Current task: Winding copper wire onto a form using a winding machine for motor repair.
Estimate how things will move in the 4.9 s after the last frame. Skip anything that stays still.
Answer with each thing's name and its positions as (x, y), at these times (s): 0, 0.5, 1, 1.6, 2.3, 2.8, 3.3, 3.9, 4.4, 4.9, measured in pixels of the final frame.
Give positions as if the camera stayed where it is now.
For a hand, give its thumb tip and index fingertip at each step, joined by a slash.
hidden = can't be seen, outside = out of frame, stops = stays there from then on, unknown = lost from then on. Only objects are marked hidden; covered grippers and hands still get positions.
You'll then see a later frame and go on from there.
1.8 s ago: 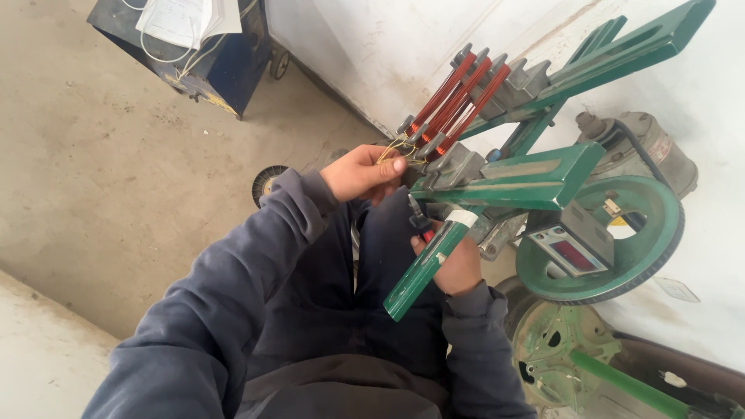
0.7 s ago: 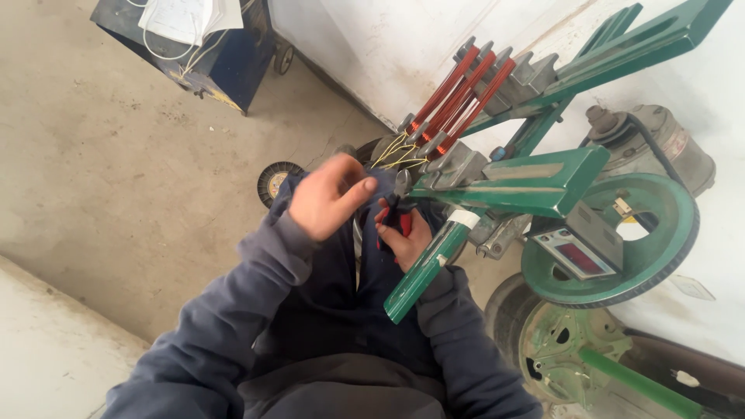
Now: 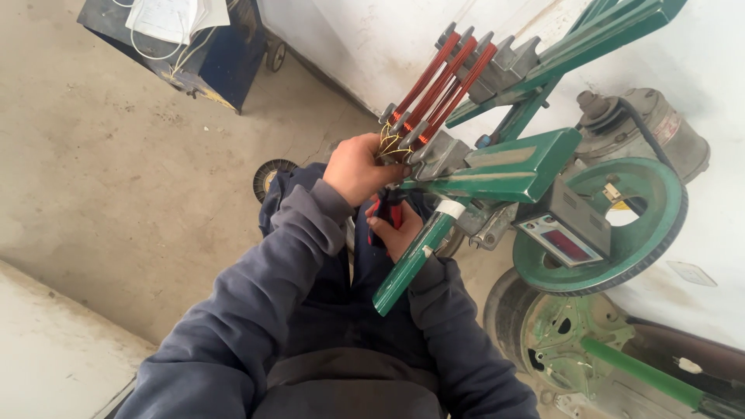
red-handled cutting pliers: (390, 209) (389, 209) (390, 210) (397, 208) (399, 204) (391, 206) (392, 196) (390, 194) (390, 192) (386, 186)
bunch of yellow tie ends: (392, 143) (389, 145) (390, 144) (386, 150) (386, 149) (383, 147) (381, 148) (380, 149) stops
left hand: (405, 172)/(402, 150) (386, 166)/(399, 162) (377, 150)/(384, 177) (374, 160)/(379, 184) (375, 161)/(377, 187) (374, 158)/(375, 186) (367, 156)/(367, 183) (368, 157)/(366, 184) (366, 156)/(363, 183) (360, 151)/(359, 181)
right hand: (373, 220)/(374, 206) (375, 219)/(375, 198) (376, 216)/(376, 207) (377, 218)/(379, 199) (377, 213)/(375, 192) (374, 217)/(373, 196) (372, 211)/(366, 191) (371, 208)/(365, 199) (369, 204)/(363, 196) (368, 204)/(361, 185)

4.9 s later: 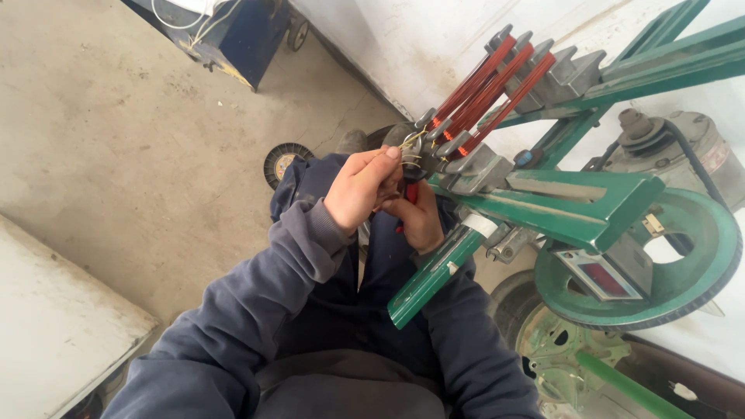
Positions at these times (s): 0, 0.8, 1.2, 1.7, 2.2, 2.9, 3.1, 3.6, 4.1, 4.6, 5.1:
red-handled cutting pliers: (411, 189) (408, 188) (401, 186) (371, 311) (392, 337) (403, 339) (500, 342) (596, 238) (570, 225) hidden hidden
bunch of yellow tie ends: (409, 149) (406, 149) (399, 148) (413, 185) (505, 201) hidden hidden hidden hidden (525, 218) (525, 218)
green winding arm with copper coils: (526, 145) (526, 145) (526, 145) (526, 145) (526, 145) (526, 145) (518, 143) (523, 145) (605, 178) outside hidden
left hand: (391, 151)/(386, 182) (391, 149)/(386, 177) (382, 145)/(376, 172) (403, 197)/(397, 202) (493, 208)/(496, 203) (493, 221)/(501, 198) (451, 227)/(464, 217) (424, 200)/(425, 161) (434, 203)/(442, 178) (435, 269)/(452, 262) (420, 195)/(431, 179)
right hand: (389, 205)/(385, 184) (387, 199)/(383, 184) (386, 201)/(379, 183) (384, 344)/(360, 308) (393, 379)/(373, 337) (415, 380)/(392, 335) (504, 359)/(493, 326) (589, 242)/(613, 226) (534, 264)/(559, 256) (446, 231)/(431, 227) (383, 238)/(377, 238)

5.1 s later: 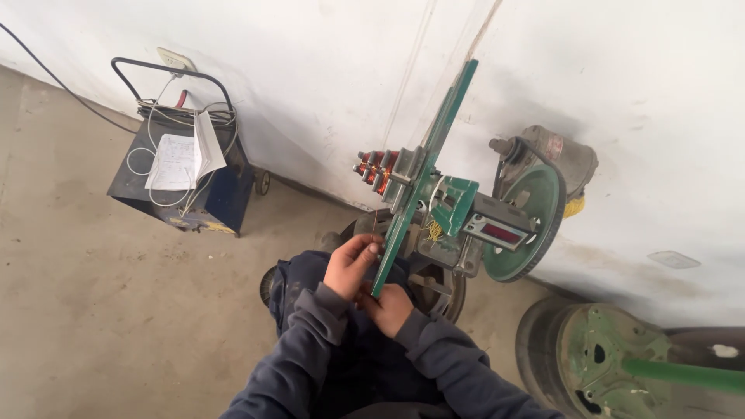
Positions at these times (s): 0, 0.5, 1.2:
left hand: (371, 250)/(376, 236) (376, 287)/(376, 289) (401, 246)/(396, 223)
right hand: (361, 295)/(358, 299) (379, 313)/(376, 312) (364, 211)/(374, 209)

